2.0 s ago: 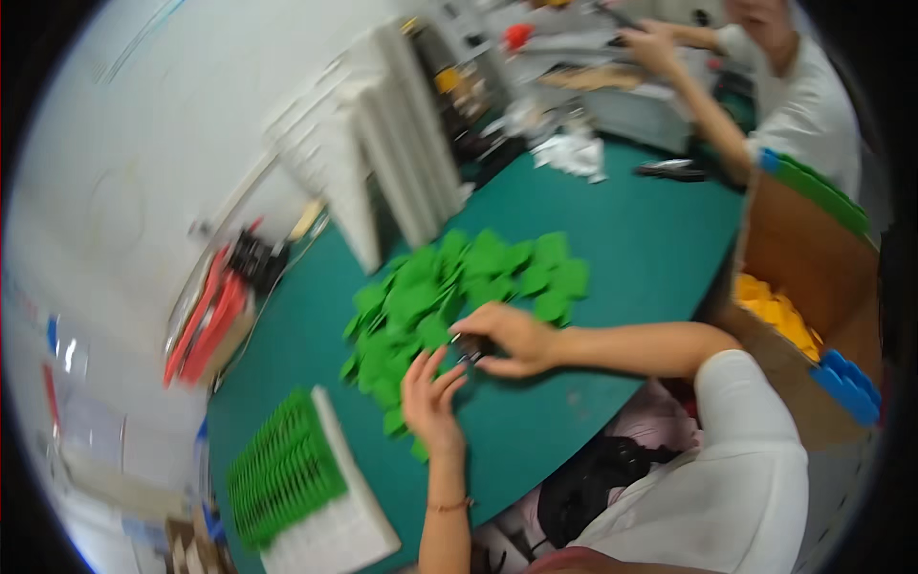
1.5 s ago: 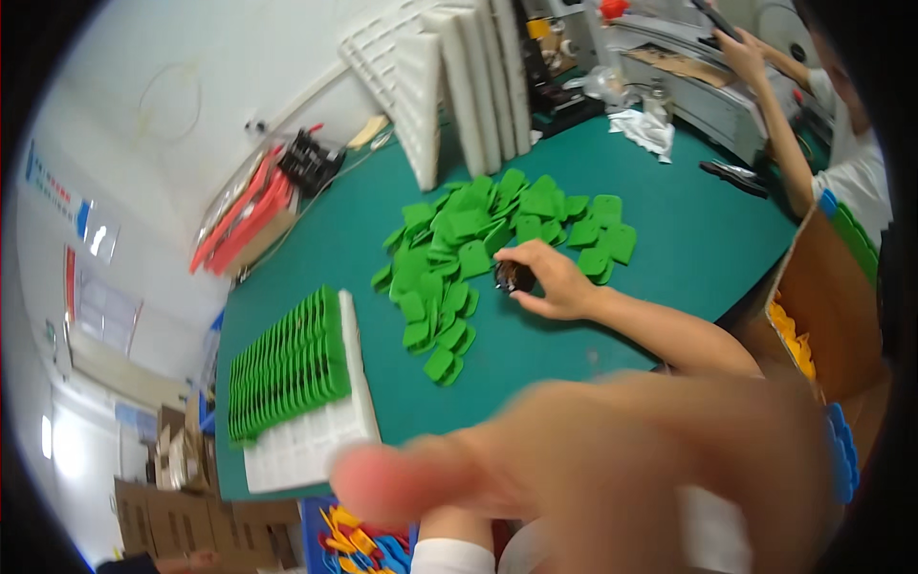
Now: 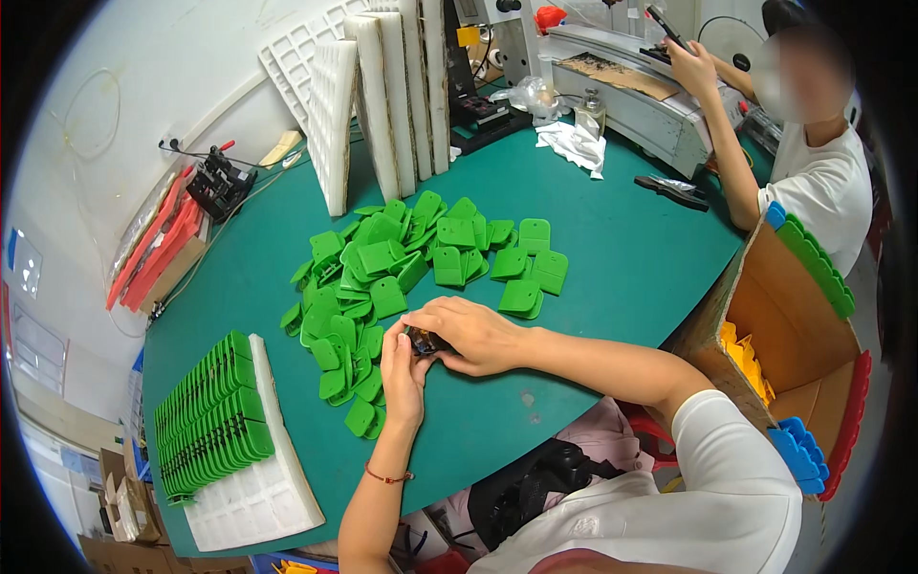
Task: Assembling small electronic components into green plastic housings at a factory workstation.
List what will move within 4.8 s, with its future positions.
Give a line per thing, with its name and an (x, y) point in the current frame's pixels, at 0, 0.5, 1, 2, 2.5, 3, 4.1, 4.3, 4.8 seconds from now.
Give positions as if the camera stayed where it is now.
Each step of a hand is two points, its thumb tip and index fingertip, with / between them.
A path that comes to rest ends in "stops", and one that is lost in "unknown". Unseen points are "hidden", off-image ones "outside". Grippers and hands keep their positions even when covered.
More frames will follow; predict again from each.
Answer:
green plastic clip: (449, 265) (449, 265) (449, 265) (437, 276) (420, 300) stops
right hand: (445, 352)/(410, 319) (439, 356)/(422, 277) (457, 287)/(437, 253) (468, 283)/(449, 249) (488, 254)/(467, 219) (460, 278)/(458, 270) (442, 315)/(452, 309) stops

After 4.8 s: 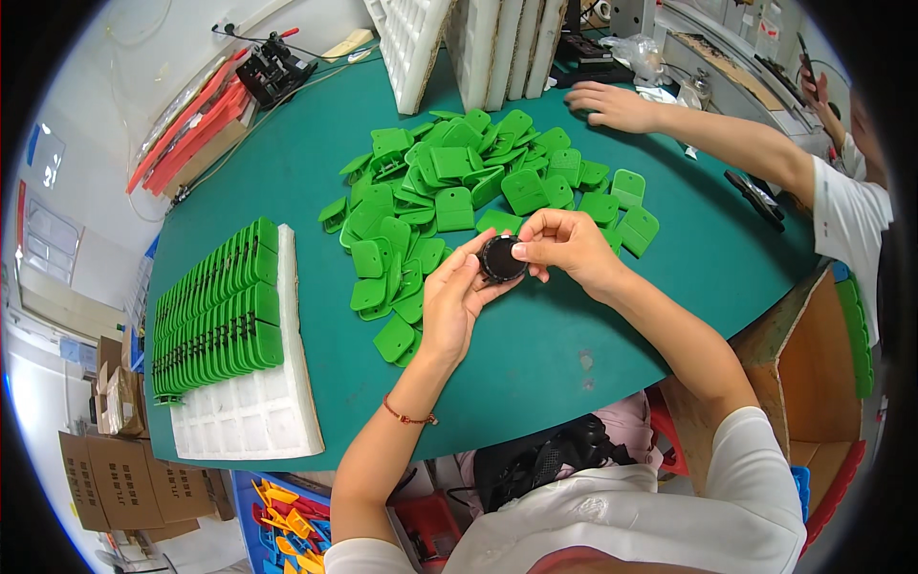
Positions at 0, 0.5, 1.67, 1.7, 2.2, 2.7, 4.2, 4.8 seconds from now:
round black watch case: (501, 258) (501, 259) (502, 262) (501, 262) (498, 259) (516, 263) (499, 259) (509, 275)
right hand: (519, 251)/(527, 247) (518, 252)/(526, 247) (515, 258)/(526, 252) (515, 258)/(526, 251) (516, 254)/(523, 243) (524, 272)/(520, 258) (513, 269)/(510, 253) (516, 271)/(517, 263)

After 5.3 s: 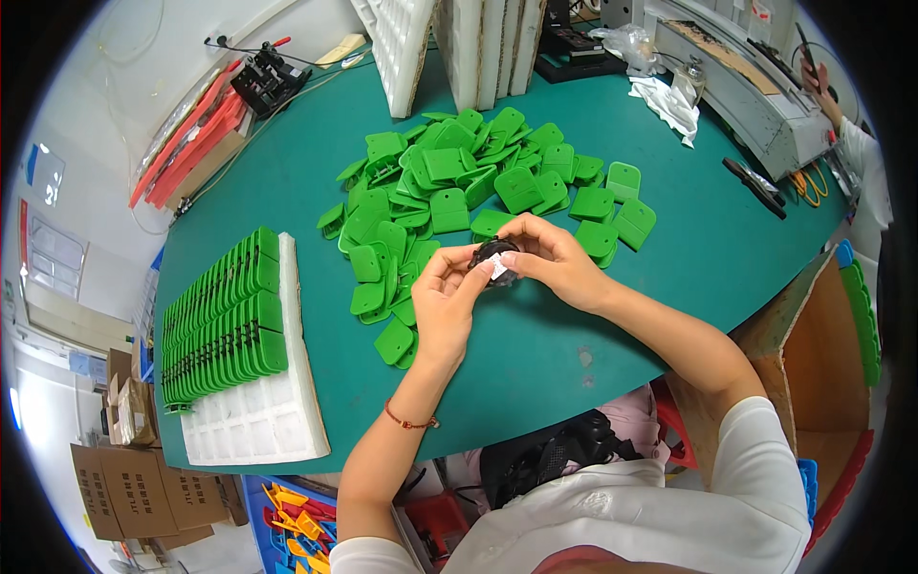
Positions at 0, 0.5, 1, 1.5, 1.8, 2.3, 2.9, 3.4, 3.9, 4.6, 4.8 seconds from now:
right hand: (508, 262)/(499, 246) (509, 255)/(503, 246) (515, 258)/(507, 248) (516, 258)/(508, 249) (515, 260)/(507, 249) (511, 263)/(508, 254) (513, 262)/(508, 254) (511, 264)/(508, 256) (510, 266)/(508, 254) (525, 227)/(523, 185) (561, 212)/(560, 175)

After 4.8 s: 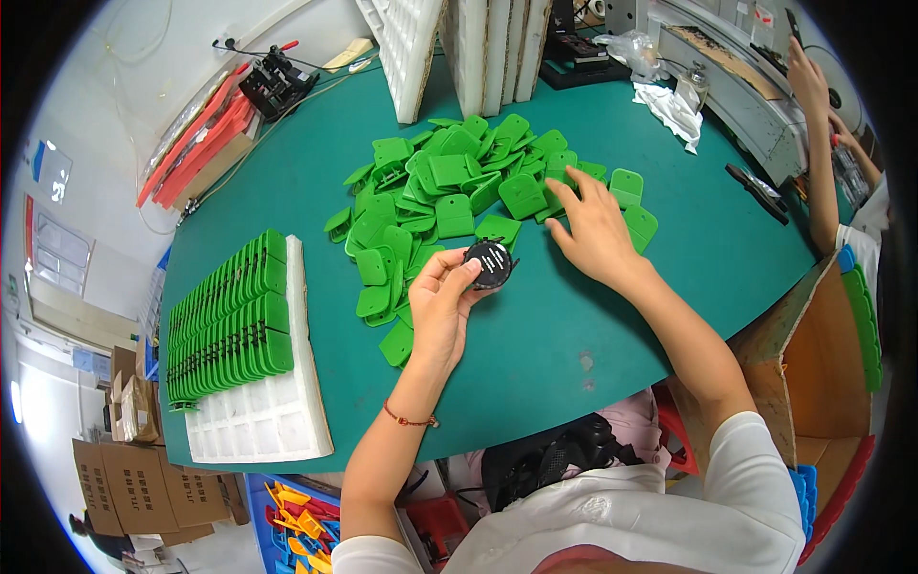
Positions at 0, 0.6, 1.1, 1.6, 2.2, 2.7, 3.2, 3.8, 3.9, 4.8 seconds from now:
round black watch case: (488, 264) (504, 251) (468, 252) (464, 257) (467, 257) (472, 263) (489, 274) (495, 280) (493, 277) (173, 431)
green plastic clip: hidden hidden hidden (515, 240) (503, 254) (473, 296) (483, 304) (488, 301) (488, 300) (177, 444)
green plastic clip: (522, 197) (522, 197) (522, 197) (522, 197) (522, 197) (519, 225) (518, 217) (505, 253) (498, 255) (170, 423)
left hand: (470, 263)/(472, 254) (495, 257)/(495, 243) (468, 257)/(470, 235) (461, 265)/(458, 250) (474, 270)/(467, 254) (467, 269)/(465, 251) (499, 290)/(480, 264) (504, 288)/(489, 257) (502, 288)/(488, 258) (179, 439)/(168, 438)
right hand: (557, 220)/(556, 184) (574, 210)/(561, 175) (541, 234)/(549, 205) (532, 211)/(544, 240) (522, 222)/(527, 246) (530, 233)/(523, 199) (528, 207)/(540, 194) (516, 239)/(535, 221) (515, 239)/(534, 220) (547, 197)/(528, 179)

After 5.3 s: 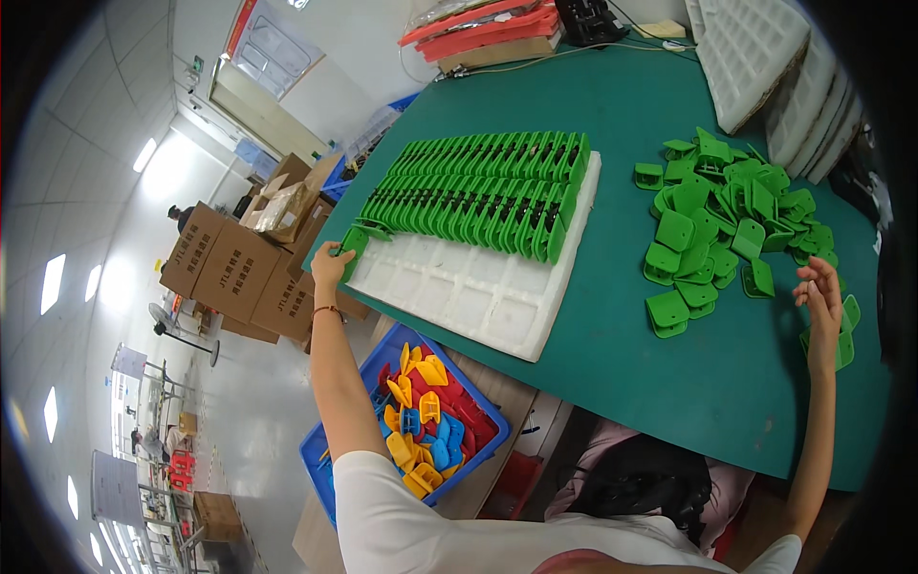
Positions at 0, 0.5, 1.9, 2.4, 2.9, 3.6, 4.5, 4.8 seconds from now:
round black watch case: (351, 254) (398, 231) hidden hidden hidden hidden hidden hidden
green plastic clip: (346, 267) (383, 231) hidden hidden hidden hidden hidden hidden
green plastic clip: (356, 241) (413, 233) hidden hidden hidden hidden hidden hidden
left hand: (354, 254)/(338, 248) (389, 241)/(389, 225) (755, 446)/(776, 448) (733, 444)/(749, 453) (745, 434)/(760, 435) (746, 420)/(748, 434) (851, 427)/(870, 388) (850, 405)/(868, 368)
right hand: (813, 281)/(808, 257) (805, 288)/(801, 265) (743, 324)/(747, 304) (744, 320)/(745, 307) (749, 326)/(750, 314) (744, 325)/(745, 314) (748, 316)/(752, 311) (746, 321)/(753, 315)

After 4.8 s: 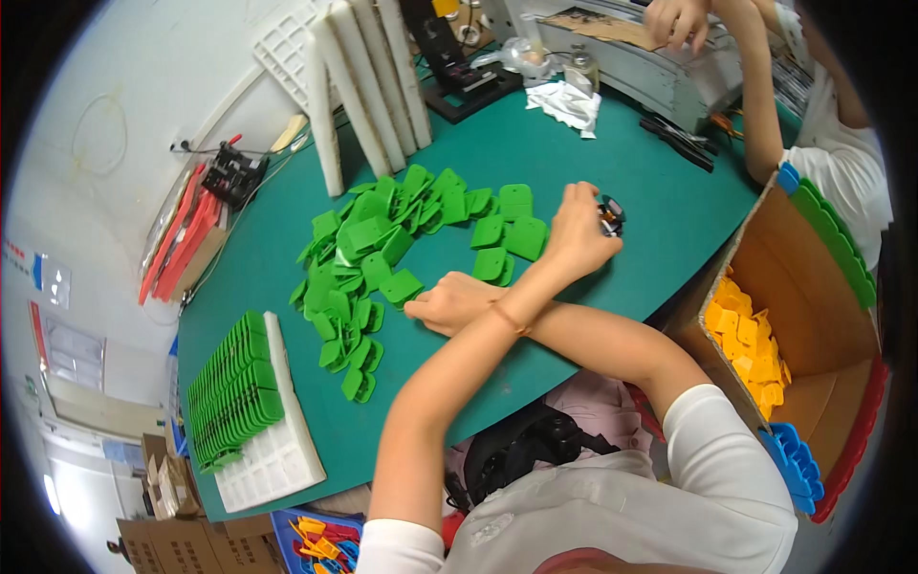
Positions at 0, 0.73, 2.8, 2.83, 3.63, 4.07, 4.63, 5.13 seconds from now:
round black watch case: (610, 217) (362, 335) (364, 334) (364, 334) (356, 339) (347, 338) (343, 349) (348, 347)
left hand: (609, 239)/(593, 198) (406, 339)/(384, 310) unknown
right hand: (431, 319)/(429, 312) (411, 301)/(420, 291) (419, 317)/(428, 308) (419, 317)/(428, 308) (420, 329)/(434, 313) (415, 332)/(412, 310) (420, 346)/(417, 334) (419, 346)/(417, 332)

